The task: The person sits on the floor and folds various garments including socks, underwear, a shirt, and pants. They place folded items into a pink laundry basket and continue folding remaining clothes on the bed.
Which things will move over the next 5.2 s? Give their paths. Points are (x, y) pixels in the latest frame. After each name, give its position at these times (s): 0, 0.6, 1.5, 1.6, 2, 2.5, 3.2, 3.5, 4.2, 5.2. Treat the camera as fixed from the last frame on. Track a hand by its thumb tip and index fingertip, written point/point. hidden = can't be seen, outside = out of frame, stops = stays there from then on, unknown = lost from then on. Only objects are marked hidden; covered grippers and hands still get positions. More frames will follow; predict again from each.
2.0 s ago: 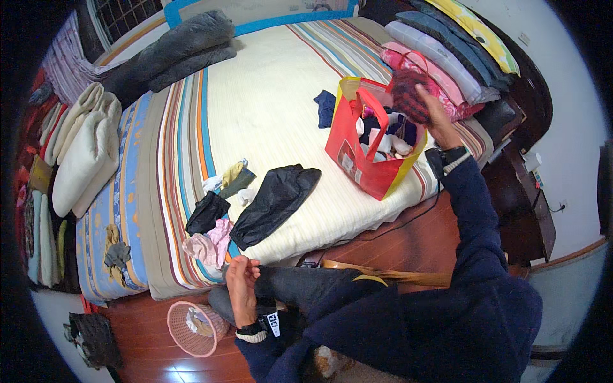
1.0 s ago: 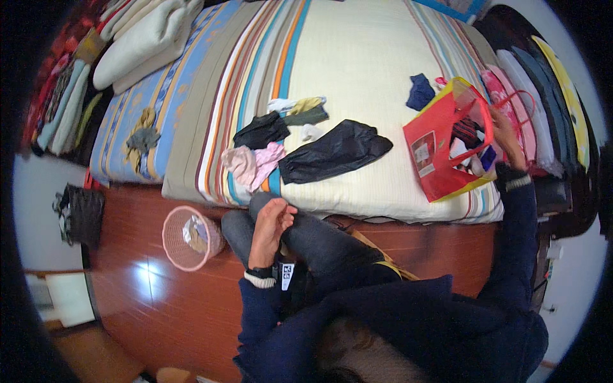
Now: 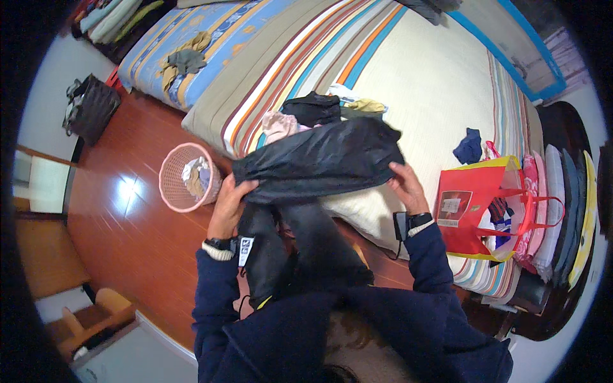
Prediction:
black sleeve cover: (318, 161) (272, 209) (252, 257) (252, 257) (252, 257) (252, 257) (252, 257) (276, 224) (268, 245) (269, 251)
black sleeve cover with pale lining: (312, 108) (312, 108) (354, 105) (300, 163) (258, 176) (265, 208) (364, 129) (403, 152) (277, 209) (274, 214)
left hand: (255, 184)/(260, 167) (243, 226)/(249, 222) (231, 225)/(222, 212) (248, 222)/(235, 195) (244, 215)/(243, 200) (218, 223)/(223, 216) (202, 207)/(212, 209) (236, 225)/(245, 235) (233, 234)/(236, 225) (236, 231)/(228, 228)
right hand: (391, 163)/(388, 158) (345, 121)/(348, 127) (406, 33)/(390, 32) (377, 49)/(355, 44) (396, 93)/(370, 24) (367, 156)/(361, 150) (470, 112)/(460, 105) (438, 114)/(433, 105) (352, 164)/(348, 160) (318, 199)/(323, 170)

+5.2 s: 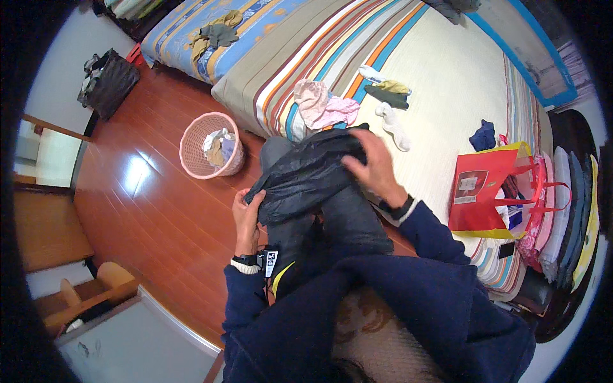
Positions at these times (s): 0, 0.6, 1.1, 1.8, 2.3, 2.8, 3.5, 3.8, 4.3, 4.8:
black sleeve cover with pale lining: (306, 172) (331, 129) (327, 130) (320, 141) (329, 139) (322, 146) (327, 153) (324, 160) (294, 136) (302, 138)
left hand: (263, 191)/(254, 189) (319, 170)/(285, 94) (315, 109)/(310, 93) (283, 135)/(295, 118) (311, 140)/(307, 124) (324, 157)/(312, 127) (274, 152)/(295, 131) (307, 168)/(310, 147) (265, 141)/(263, 125) (275, 143)/(267, 124)
right hand: (349, 162)/(356, 134) (347, 119)/(332, 107) (343, 116)/(335, 104) (347, 136)/(346, 140) (368, 133)/(350, 86) (342, 148)/(334, 131) (346, 139)/(350, 137) (341, 147)/(329, 136) (340, 153)/(321, 147) (327, 146)/(323, 138)

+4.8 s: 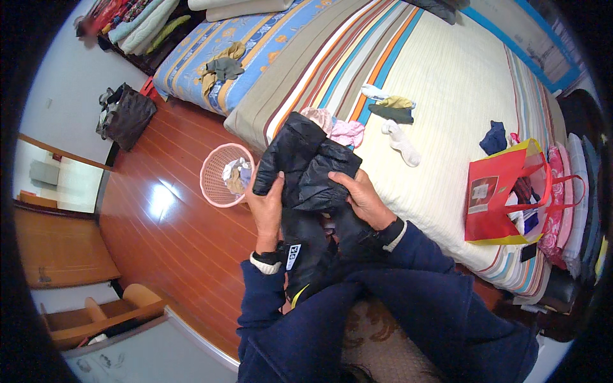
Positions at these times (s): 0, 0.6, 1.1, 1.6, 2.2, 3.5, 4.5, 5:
black sleeve cover with pale lining: (306, 168) (315, 177) (324, 191) (311, 180) (302, 175) (341, 208) (313, 185) (320, 200)
left hand: (282, 175)/(273, 157) (318, 191)/(306, 187) (319, 198)/(309, 184) (316, 209)/(314, 190) (299, 199)/(296, 182) (326, 211)/(328, 214) (307, 189)/(309, 180) (312, 201)/(318, 189)
right hand: (331, 173)/(328, 165) (324, 190)/(326, 177) (331, 188)/(327, 185) (317, 197)/(321, 190) (318, 195)/(319, 189) (344, 173)/(344, 177) (328, 213)/(316, 214) (342, 191)/(332, 187)

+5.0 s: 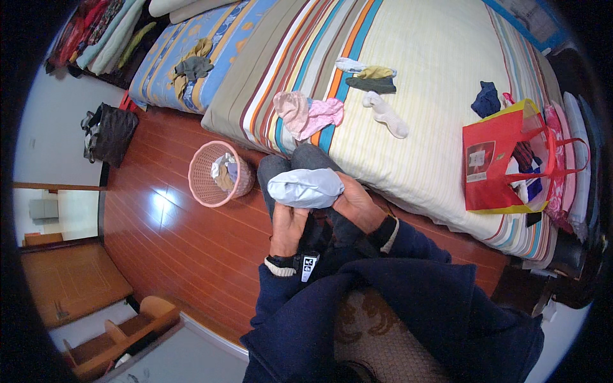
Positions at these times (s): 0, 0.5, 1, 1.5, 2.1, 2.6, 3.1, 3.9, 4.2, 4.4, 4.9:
black sleeve cover with pale lining: (306, 188) (319, 174) (425, 185) (522, 169) (519, 168) (519, 168) hidden hidden hidden hidden hidden
white sock: (386, 114) (386, 114) (386, 114) (386, 114) (386, 114) (376, 107) (367, 81) (377, 92) stops
left hand: (297, 190)/(301, 177) (296, 177)/(310, 171) (293, 165)/(314, 180) (309, 175)/(320, 185) (288, 187)/(301, 191) (268, 192)/(280, 195) (239, 184)/(239, 188) (250, 194)/(246, 197) (247, 210)/(241, 212) (250, 214)/(246, 217) (194, 217)/(202, 225)
right hand: (327, 175)/(316, 172) (341, 165)/(330, 158) (428, 194)/(435, 157) (524, 176)/(540, 157) (530, 191)/(531, 180) (383, 123)/(384, 109) (374, 91)/(382, 73) (332, 116)/(330, 104) (344, 126)/(336, 111) (343, 130)/(333, 113) (336, 135)/(345, 129)

